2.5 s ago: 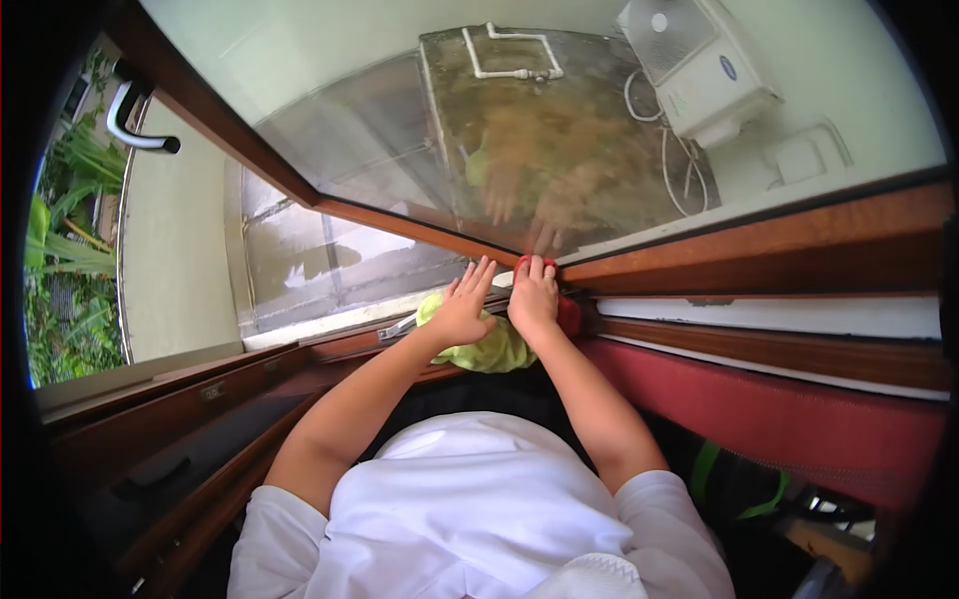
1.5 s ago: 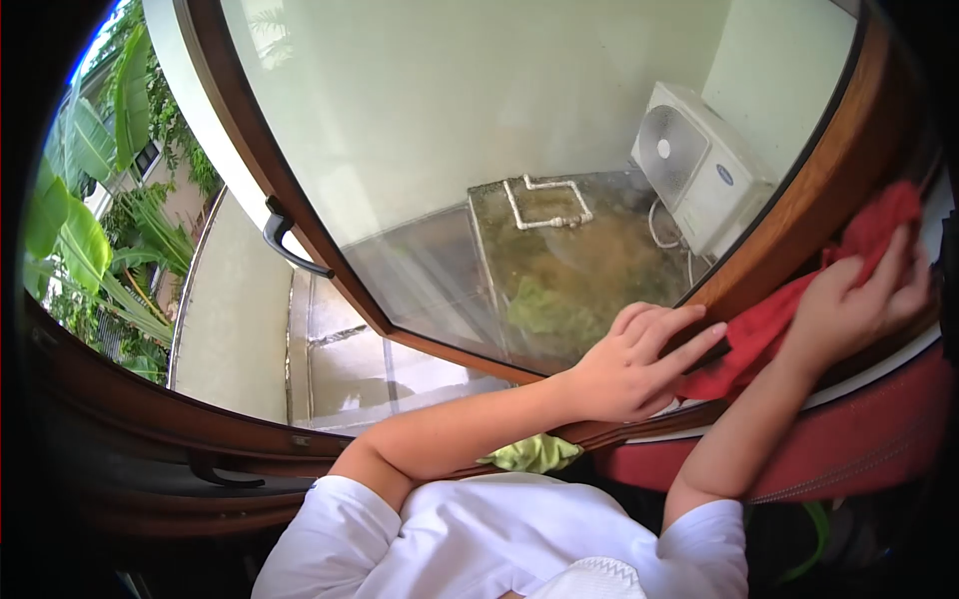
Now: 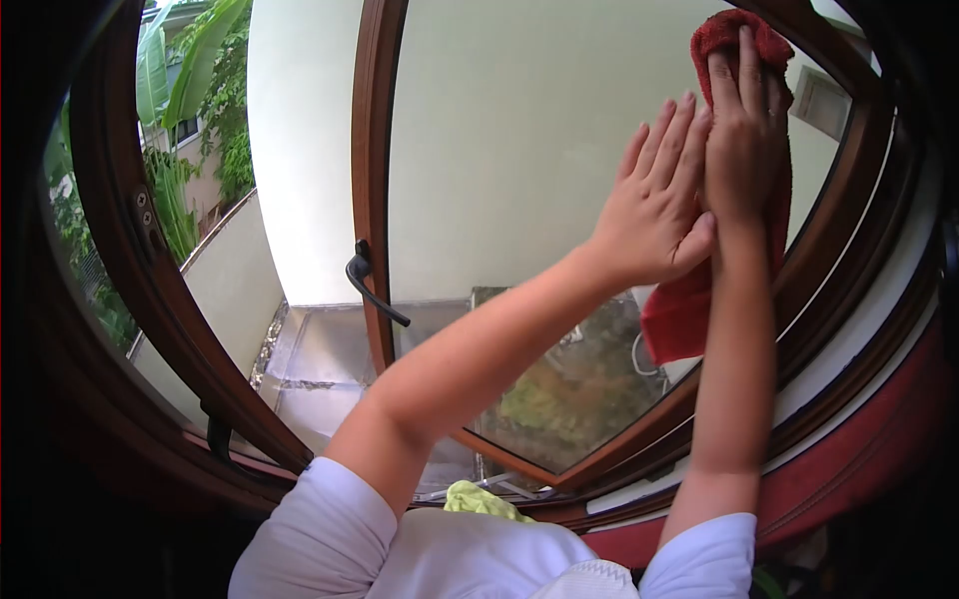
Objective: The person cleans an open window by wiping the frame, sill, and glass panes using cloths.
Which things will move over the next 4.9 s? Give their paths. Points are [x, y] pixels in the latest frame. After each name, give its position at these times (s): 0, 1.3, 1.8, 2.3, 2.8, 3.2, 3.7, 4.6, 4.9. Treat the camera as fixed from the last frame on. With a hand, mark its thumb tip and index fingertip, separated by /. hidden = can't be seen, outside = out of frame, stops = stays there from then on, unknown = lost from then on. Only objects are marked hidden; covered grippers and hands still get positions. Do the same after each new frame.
red cloth: [734, 180] [477, 233] [467, 345] [419, 270] [412, 305] [451, 407] [451, 415] [531, 483] [539, 501]
left hand: [714, 214]/[708, 118] [410, 289]/[403, 309] [401, 300]/[401, 311] [399, 303]/[396, 311] [391, 312]/[378, 262] [394, 316]/[398, 278] [412, 347]/[375, 317] [481, 524]/[504, 507] [476, 489]/[487, 482]
right hand: [712, 94]/[715, 46] [403, 187]/[404, 171] [413, 319]/[401, 297] [383, 268]/[378, 260] [403, 295]/[396, 268] [415, 405]/[405, 386] [423, 416]/[408, 395] [549, 493]/[547, 481] [561, 527]/[556, 515]

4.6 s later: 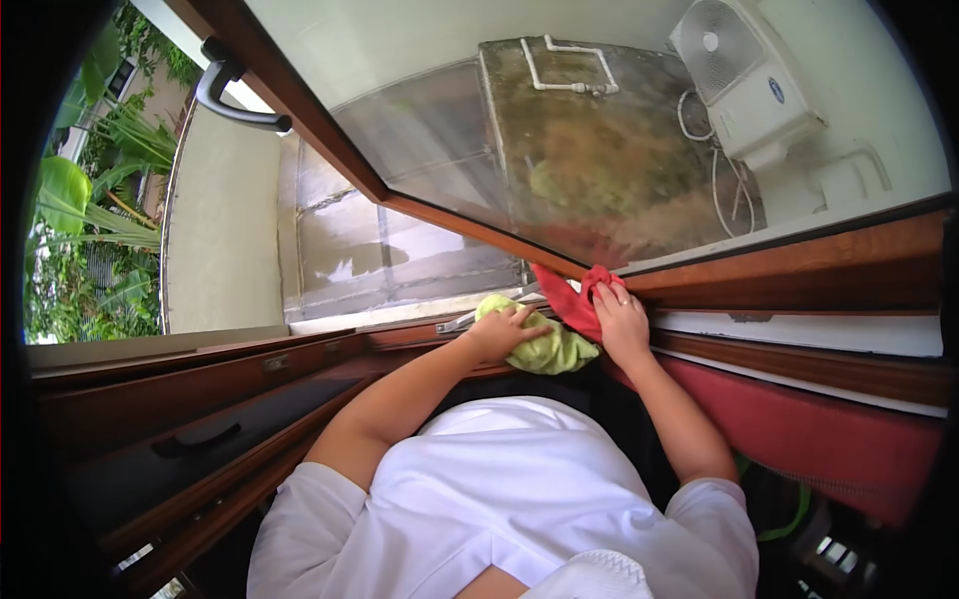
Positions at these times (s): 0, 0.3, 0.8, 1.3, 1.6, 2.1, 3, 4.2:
red cloth: [577, 301] [587, 315] [601, 328] [596, 381] stops
lime green cloth: [536, 338] [520, 329] [513, 299] [560, 280] hidden hidden hidden hidden
left hand: [519, 356]/[545, 329] [506, 321]/[520, 305] [492, 288]/[516, 259] [522, 253]/[569, 184] unknown
right hand: [601, 313]/[597, 294] [613, 350]/[607, 333] [625, 339]/[629, 328] [597, 281]/[644, 221] unknown

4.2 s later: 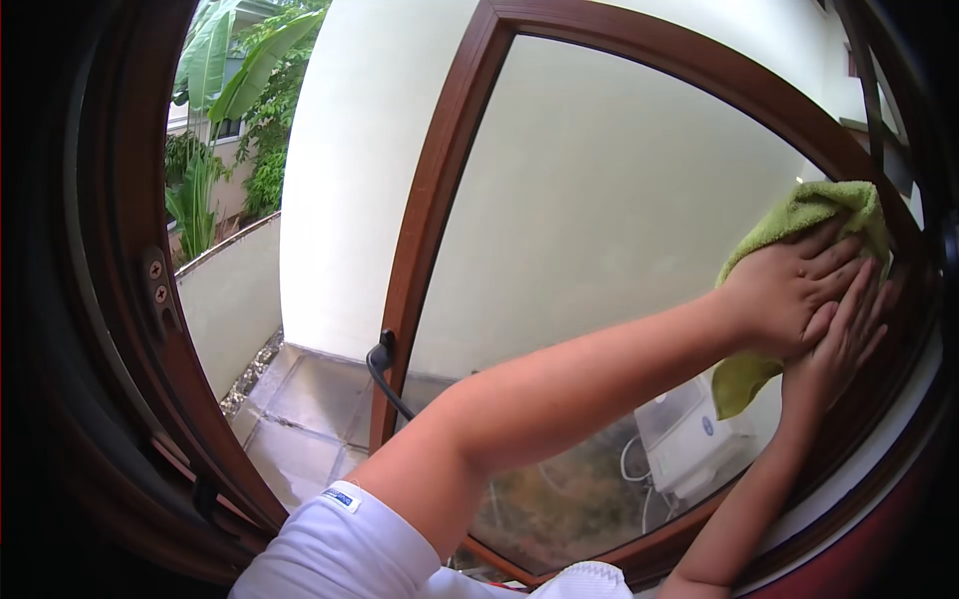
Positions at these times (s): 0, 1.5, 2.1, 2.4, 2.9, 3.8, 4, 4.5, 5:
lime green cloth: [794, 270] [497, 284] [667, 192] [755, 215] [755, 377] [518, 427] [521, 386] [506, 347] [474, 379]
left hand: [833, 314]/[863, 258] [476, 308]/[470, 259] [677, 184]/[676, 129] [783, 258]/[796, 193] [772, 444]/[797, 405] [510, 442]/[502, 400] [527, 400]/[505, 344] [474, 327]/[452, 284] [450, 381]/[437, 346]
right hand: [824, 299]/[869, 257] [477, 314]/[469, 260] [676, 191]/[697, 125] [765, 244]/[812, 199] unknown

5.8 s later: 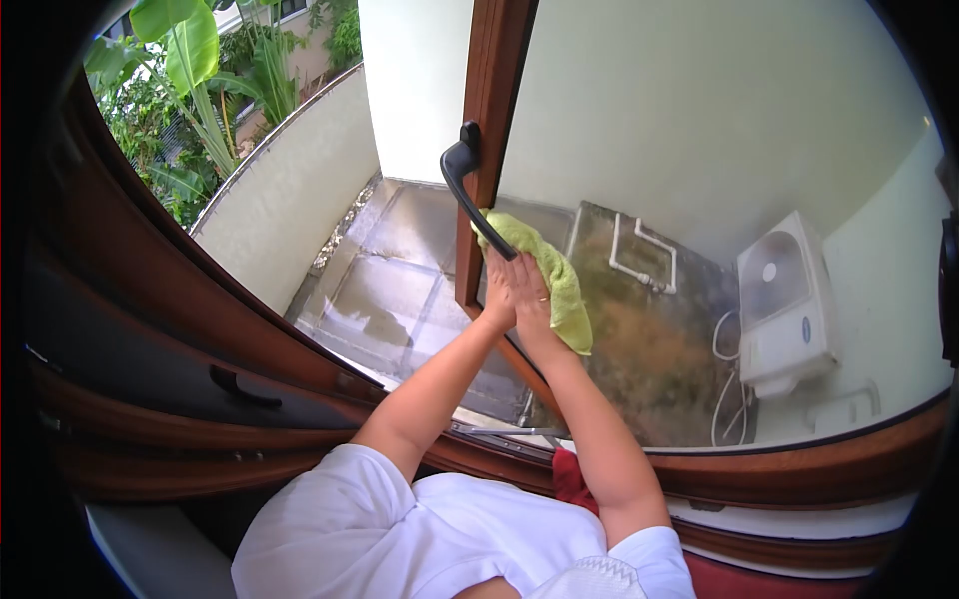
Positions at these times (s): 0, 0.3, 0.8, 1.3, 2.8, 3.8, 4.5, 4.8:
lime green cloth: [539, 277] [552, 282] [520, 326] [520, 343] [616, 414] [576, 420] [804, 275] [605, 360]
left hand: [528, 278]/[517, 244] [550, 296]/[527, 253] [517, 323]/[506, 293] [505, 349]/[491, 320] [604, 450]/[621, 436] [568, 451]/[586, 442] [822, 337]/[854, 271] [598, 380]/[605, 358]
right hand: [534, 283]/[515, 250] [555, 315]/[553, 280] [514, 344]/[502, 318] [519, 363]/[503, 337] [643, 461]/[647, 446] [559, 462]/[590, 448] [813, 368]/[851, 291] [574, 390]/[595, 365]

